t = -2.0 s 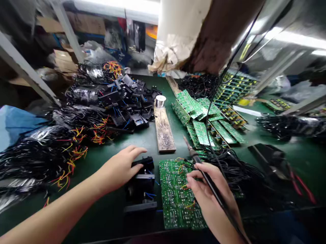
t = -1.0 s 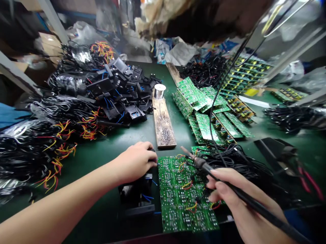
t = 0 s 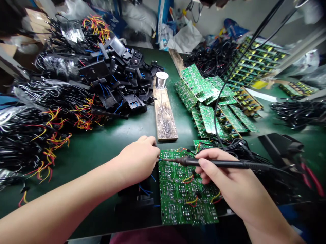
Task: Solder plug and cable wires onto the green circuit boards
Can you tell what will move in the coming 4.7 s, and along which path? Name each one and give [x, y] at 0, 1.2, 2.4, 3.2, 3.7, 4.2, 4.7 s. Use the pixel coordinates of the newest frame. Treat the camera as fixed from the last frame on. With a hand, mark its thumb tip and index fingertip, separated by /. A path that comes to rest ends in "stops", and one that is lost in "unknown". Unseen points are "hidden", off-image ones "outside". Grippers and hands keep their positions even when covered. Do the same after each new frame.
black soldering iron: [219, 163] [210, 157] [209, 152] [227, 174] [217, 178] [215, 180] [225, 183]
left hand: [157, 157]/[154, 162] [157, 158]/[153, 161] [156, 153]/[157, 155] [158, 152]/[154, 154] stops
right hand: [200, 159]/[196, 159] [184, 152]/[185, 141] [190, 146]/[187, 140] [209, 168]/[203, 161] [198, 171]/[192, 164] [197, 170]/[191, 166] [207, 174]/[202, 168]

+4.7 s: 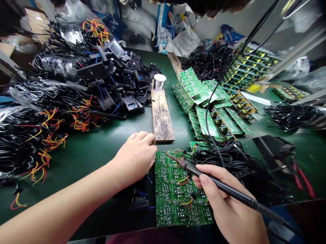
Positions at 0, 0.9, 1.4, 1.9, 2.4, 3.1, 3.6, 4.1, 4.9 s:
black soldering iron: [218, 184] [240, 203] [242, 213] [218, 209] [171, 187] [167, 183] [203, 194] [225, 196] [238, 212]
black plug housing with blue wires: hidden [133, 173] [133, 173] [140, 168] [142, 167] [143, 164] [144, 162] [149, 170] [148, 164]
black plug housing with blue wires: [133, 205] [134, 205] [134, 218] [128, 224] stops
left hand: [155, 154]/[151, 157] [131, 210]/[133, 202] [131, 222]/[133, 209] [133, 166]/[133, 165] [136, 167]/[135, 169] [136, 164]/[135, 167] [145, 170]/[153, 162] [152, 168]/[148, 169] [145, 171]/[153, 173]
right hand: [202, 175]/[196, 169] [218, 192]/[214, 182] [221, 201]/[216, 188] [196, 192]/[193, 185] [161, 175]/[156, 164] [160, 170]/[153, 159] [188, 177]/[184, 167] [202, 190]/[204, 178] [219, 202]/[210, 190]

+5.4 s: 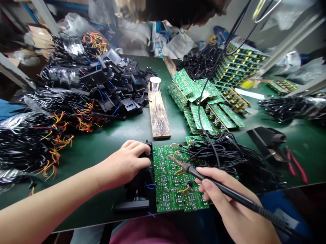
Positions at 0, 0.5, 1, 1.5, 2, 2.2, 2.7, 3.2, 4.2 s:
black soldering iron: [222, 187] [207, 151] [197, 146] [212, 156] [217, 180] [215, 180] [213, 177] [219, 168] [209, 178]
left hand: [143, 162]/[147, 167] [145, 165]/[149, 167] [149, 166]/[150, 166] [149, 165]/[149, 166] [156, 166]/[152, 169] stops
right hand: [205, 179]/[198, 172] [190, 145]/[186, 141] [180, 141]/[178, 137] [195, 152]/[191, 145] [202, 175]/[196, 174] [197, 174]/[192, 173] [196, 172]/[191, 170] [203, 163]/[198, 158] [195, 174]/[190, 169]

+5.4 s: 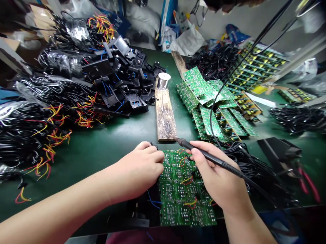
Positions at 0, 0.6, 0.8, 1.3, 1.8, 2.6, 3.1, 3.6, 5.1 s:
black soldering iron: [210, 157] [231, 188] [237, 199] [230, 212] [229, 212] [234, 211] [253, 228] [248, 230] [205, 242]
black plug housing with blue wires: hidden hidden hidden hidden hidden hidden [154, 175] [143, 172] [143, 172]
black plug housing with blue wires: [130, 223] [130, 223] [130, 223] [130, 223] [130, 223] [130, 223] [130, 223] [119, 228] [145, 224]
left hand: [160, 173]/[155, 177] [154, 175]/[158, 175] [160, 171]/[157, 175] [162, 168]/[157, 170] [161, 167]/[157, 170] [161, 167]/[155, 170] [159, 170]/[157, 171] [107, 223]/[117, 221] [136, 225]/[134, 235]
right hand: [193, 151]/[190, 144] [212, 179]/[208, 166] [218, 192]/[212, 177] [210, 201]/[203, 190] [208, 201]/[202, 191] [218, 202]/[210, 192] [234, 213]/[224, 201] [226, 220]/[219, 203] [180, 228]/[180, 219]

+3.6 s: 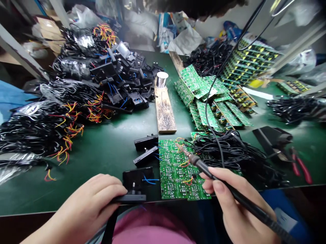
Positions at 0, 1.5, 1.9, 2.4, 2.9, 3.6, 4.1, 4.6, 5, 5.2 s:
black soldering iron: [230, 190] [196, 199] [214, 200] [233, 209] [248, 216] [246, 223] [244, 222] [244, 223] [242, 220] [243, 219]
black plug housing with blue wires: [128, 199] [149, 195] [143, 189] [154, 186] [155, 186] [156, 183] stops
left hand: [118, 195]/[126, 194] [141, 195]/[141, 204] [139, 193]/[141, 182] [159, 200]/[160, 198] [162, 200]/[159, 197] [156, 192]/[158, 193] [161, 195]/[159, 194] [158, 193]/[156, 195] [154, 191]/[156, 193] [155, 191]/[157, 193]
right hand: [214, 186]/[209, 174] [177, 194]/[176, 185] [193, 194]/[196, 183] [211, 205]/[213, 196] [228, 212]/[226, 207] [229, 213]/[222, 201] [224, 213]/[218, 202] [224, 211]/[217, 203] [219, 208]/[213, 205] [217, 206]/[211, 205]

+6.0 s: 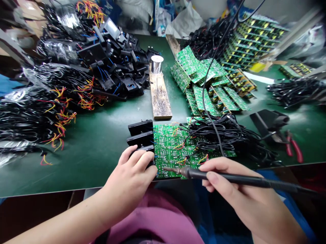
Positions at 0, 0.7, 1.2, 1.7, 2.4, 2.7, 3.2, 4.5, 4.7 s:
black soldering iron: [229, 178] [237, 176] [237, 179] [237, 179] [237, 187] [232, 187] [226, 187] [227, 188] [232, 184]
right hand: [208, 171]/[203, 172] [216, 168]/[210, 167] [216, 171]/[210, 170] [217, 172]/[211, 171] [215, 178]/[209, 175] [211, 179]/[206, 177] [205, 178]/[200, 176] [206, 179]/[201, 176] [213, 175]/[208, 171]

